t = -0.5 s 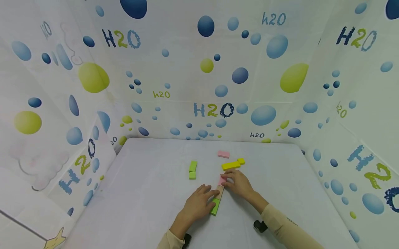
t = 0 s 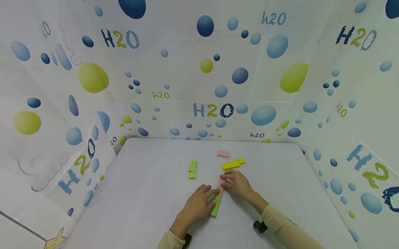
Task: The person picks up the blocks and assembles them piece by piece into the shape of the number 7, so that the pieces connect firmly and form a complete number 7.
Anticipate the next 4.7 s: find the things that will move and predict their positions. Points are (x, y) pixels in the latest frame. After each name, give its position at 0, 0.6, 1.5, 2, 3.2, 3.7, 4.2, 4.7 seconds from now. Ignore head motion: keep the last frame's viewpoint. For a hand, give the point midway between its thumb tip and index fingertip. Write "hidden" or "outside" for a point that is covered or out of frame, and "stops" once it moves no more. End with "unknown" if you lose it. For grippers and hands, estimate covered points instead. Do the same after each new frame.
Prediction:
right hand: (216, 180) (216, 182) (216, 183) (221, 172) (224, 164) (223, 166) stops

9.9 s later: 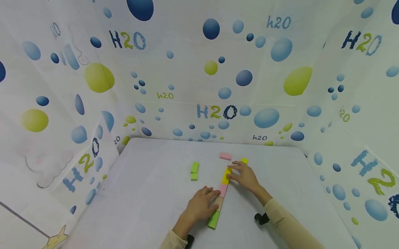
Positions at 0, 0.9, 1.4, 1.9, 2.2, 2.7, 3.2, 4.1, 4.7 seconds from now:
small yellow cube: (244, 161) (244, 160) (243, 160) (241, 161) (241, 162) (239, 163) (238, 163) (235, 164) (233, 164)
right hand: (223, 171) (240, 160) (240, 161) (238, 161) (238, 161) (236, 162) (235, 163) (232, 163) (229, 164)

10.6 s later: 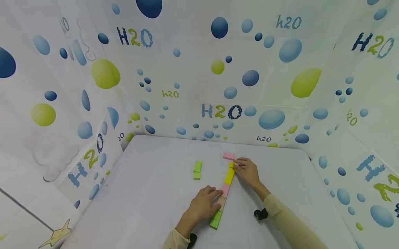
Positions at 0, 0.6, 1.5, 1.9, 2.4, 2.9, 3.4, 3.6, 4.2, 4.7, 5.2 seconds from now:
left hand: (216, 199) (217, 198) (215, 175) (214, 164) (218, 158) (223, 156) (223, 156) (223, 156) (222, 156) stops
right hand: (229, 163) (228, 169) (223, 184) (221, 189) (220, 193) stops

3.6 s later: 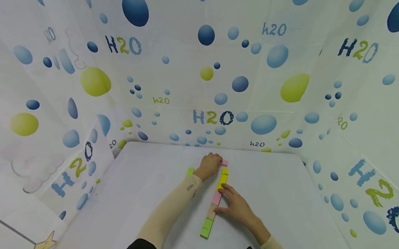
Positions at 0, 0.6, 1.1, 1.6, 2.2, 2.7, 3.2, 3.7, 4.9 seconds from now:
pink rectangular block: (223, 163) (222, 163) (221, 163) (219, 163) (217, 165) (216, 166) (216, 167) stops
left hand: (216, 162) (214, 161) (214, 161) (212, 162) (210, 164) (209, 165) (208, 166) (208, 167) (208, 170)

